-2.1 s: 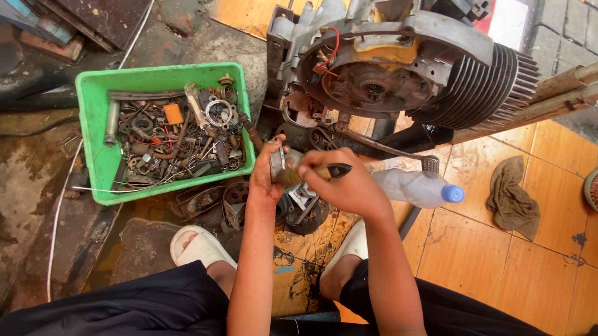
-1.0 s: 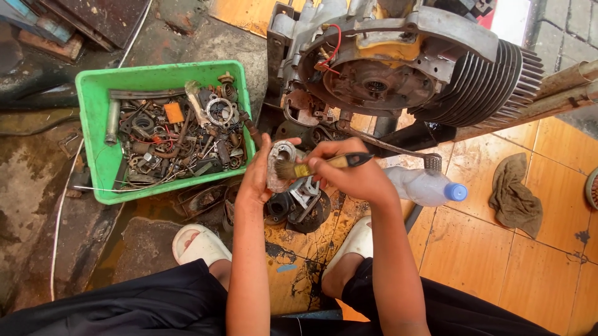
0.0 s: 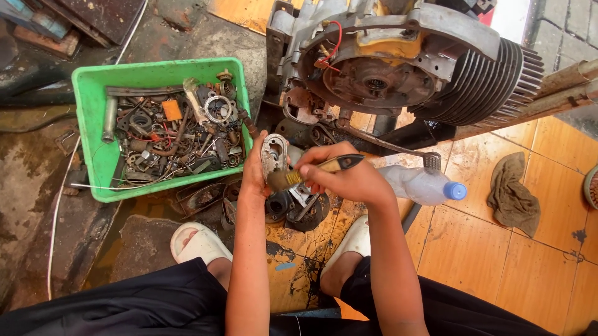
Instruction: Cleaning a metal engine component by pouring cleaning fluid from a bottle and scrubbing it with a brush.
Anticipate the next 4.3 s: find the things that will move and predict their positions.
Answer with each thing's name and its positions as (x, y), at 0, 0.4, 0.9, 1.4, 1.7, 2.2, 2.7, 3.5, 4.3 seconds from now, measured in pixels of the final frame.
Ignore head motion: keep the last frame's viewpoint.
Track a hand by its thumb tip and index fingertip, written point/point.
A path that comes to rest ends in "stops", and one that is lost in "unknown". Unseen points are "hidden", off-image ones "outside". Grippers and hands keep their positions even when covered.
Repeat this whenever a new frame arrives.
wooden paintbrush with black tip: (315, 171) (308, 170) (312, 150) (308, 161) (313, 162) (317, 151) (322, 144) (308, 160) (320, 161)
left hand: (264, 129)/(286, 142) (262, 128)/(262, 141) (260, 132)/(280, 146) (266, 132)/(264, 143) (266, 131)/(270, 142) (267, 138)/(283, 143) stops
right hand: (300, 169)/(298, 173) (294, 170)/(291, 176) (301, 145)/(294, 144) (294, 159)/(288, 160) (302, 159)/(295, 162) (311, 144)/(301, 145) (317, 135)/(304, 136) (291, 151)/(286, 152) (312, 154)/(304, 154)

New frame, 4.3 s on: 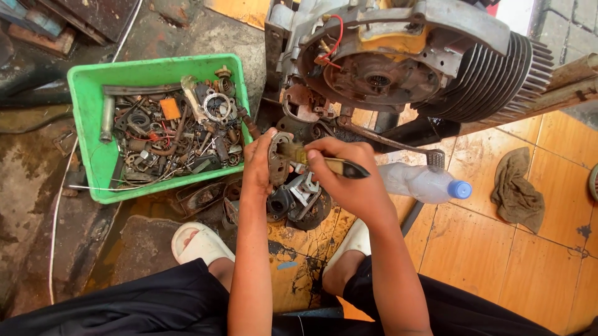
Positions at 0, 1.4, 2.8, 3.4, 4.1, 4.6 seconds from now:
small oval metal engine part: (279, 159) (268, 156) (263, 156) (278, 169) (260, 160) (269, 151)
wooden paintbrush with black tip: (322, 161) (311, 176) (301, 180) (326, 157) (283, 185) (319, 163)
left hand: (269, 133)/(284, 137) (255, 130)/(283, 134) (233, 134)/(264, 140) (275, 137)/(289, 166) (245, 140)/(260, 140) (260, 133)/(276, 123)
right hand: (314, 155)/(306, 155) (299, 171)/(290, 172) (290, 177)/(286, 187) (319, 147)/(306, 151) (273, 180)/(270, 186) (311, 155)/(304, 163)

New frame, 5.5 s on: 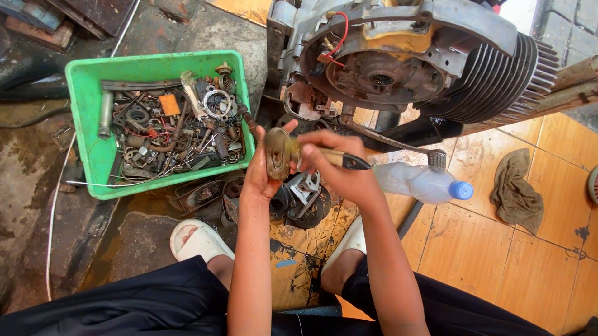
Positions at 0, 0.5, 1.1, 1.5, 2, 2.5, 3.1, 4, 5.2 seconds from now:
small oval metal engine part: (278, 156) (279, 156) (276, 157) (272, 157) (265, 162) (262, 154) (268, 151) (277, 172) (277, 156)
wooden paintbrush with black tip: (321, 154) (319, 171) (325, 171) (332, 147) (315, 167) (311, 156) (316, 159) (334, 160) (315, 183)
left hand: (257, 129)/(294, 123) (258, 128)/(293, 123) (264, 129)/(289, 134) (255, 132)/(289, 140) (252, 130)/(270, 137) (240, 129)/(268, 136) (243, 133)/(271, 134) (266, 147)/(301, 164) (259, 124)/(287, 140)
right hand: (305, 149)/(295, 149) (306, 171)/(307, 178) (311, 168)/(304, 171) (319, 140)/(309, 139) (306, 163)/(299, 168) (296, 151)/(290, 146) (298, 152)/(291, 148) (322, 144)/(312, 149) (302, 179)/(302, 190)

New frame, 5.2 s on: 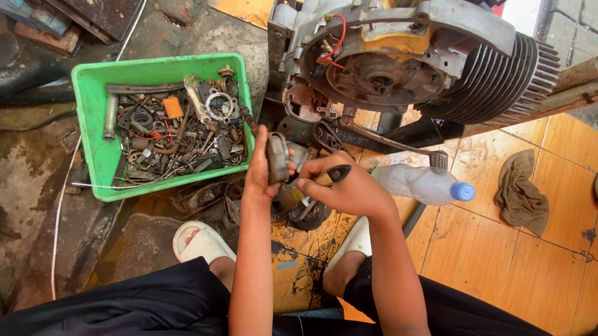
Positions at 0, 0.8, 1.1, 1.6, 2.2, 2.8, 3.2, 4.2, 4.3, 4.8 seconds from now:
small oval metal engine part: (278, 158) (270, 160) (279, 162) (274, 170) (274, 167) (272, 166) (265, 165) (274, 166) stops
wooden paintbrush with black tip: (314, 185) (317, 166) (314, 167) (317, 156) (316, 165) (315, 161) (295, 166) (301, 179) (303, 182) (299, 175)
left hand: (260, 127)/(287, 142) (264, 146)/(286, 143) (264, 134)/(293, 149) (258, 131)/(291, 149) (260, 131)/(284, 146) (260, 133)/(270, 138) (237, 129)/(260, 139) (260, 130)/(282, 151) (262, 133)/(281, 151) (261, 132)/(279, 146)
right hand: (301, 181)/(301, 192) (304, 158)/(298, 164) (300, 162)/(295, 165) (304, 151)/(297, 151) (299, 159)/(294, 161) (296, 156)/(294, 159) (282, 167)/(279, 168) (290, 174)/(284, 177) (294, 180)/(289, 186) (290, 169)/(285, 174)

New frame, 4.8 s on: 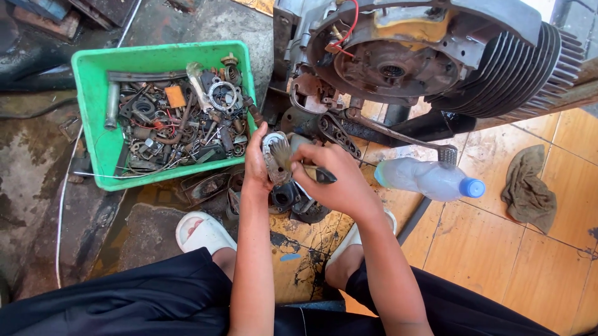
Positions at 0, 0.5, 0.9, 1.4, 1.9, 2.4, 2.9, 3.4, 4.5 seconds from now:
wooden paintbrush with black tip: (304, 168) (312, 151) (308, 168) (327, 161) (312, 182) (311, 175) (317, 161) (313, 183) (318, 158)
left hand: (265, 122)/(284, 137) (257, 118)/(278, 133) (260, 122)/(282, 130) (259, 118)/(281, 138) (260, 119)/(287, 145) (260, 120)/(283, 145) (264, 122)/(289, 136) (266, 124)/(289, 140) (278, 122)/(295, 130)
right hand: (295, 162)/(290, 166) (301, 147)/(292, 146) (292, 169)/(288, 171) (314, 158)/(309, 165) (299, 173)/(298, 184) (296, 172)/(292, 177) (301, 160)/(292, 152) (299, 184)/(297, 184) (306, 151)/(297, 153)

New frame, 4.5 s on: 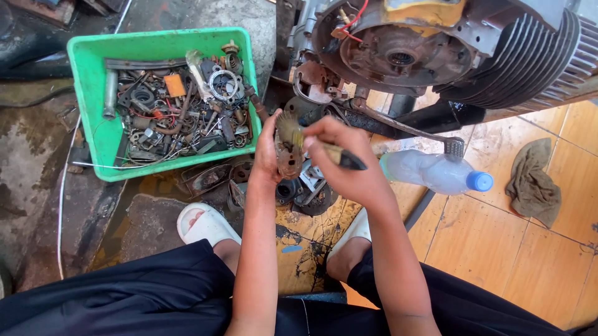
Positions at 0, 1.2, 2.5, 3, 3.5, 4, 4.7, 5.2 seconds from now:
small oval metal engine part: (288, 151) (283, 151) (276, 147) (282, 151) (287, 176) (257, 154) (265, 147) (265, 147)
wooden paintbrush with black tip: (322, 148) (319, 159) (325, 152) (319, 151) (314, 139) (234, 105) (241, 99) (241, 104)
clear plastic bottle with blue cap: (435, 172) (435, 172) (435, 172) (435, 172) (435, 172) (435, 172) (448, 174) (454, 170)
left hand: (280, 111)/(298, 119) (273, 107)/(267, 112) (259, 108)/(285, 129) (261, 110)/(302, 133) (308, 166)/(311, 158) (253, 123)/(250, 115) (255, 119)/(256, 115) (256, 119)/(257, 114)
right hand: (310, 140)/(301, 143) (304, 160)/(297, 158) (314, 146)/(303, 153) (314, 144)/(314, 142) (316, 120)/(322, 106) (341, 197)/(353, 203) (404, 147)/(447, 186) (397, 155)/(468, 182)

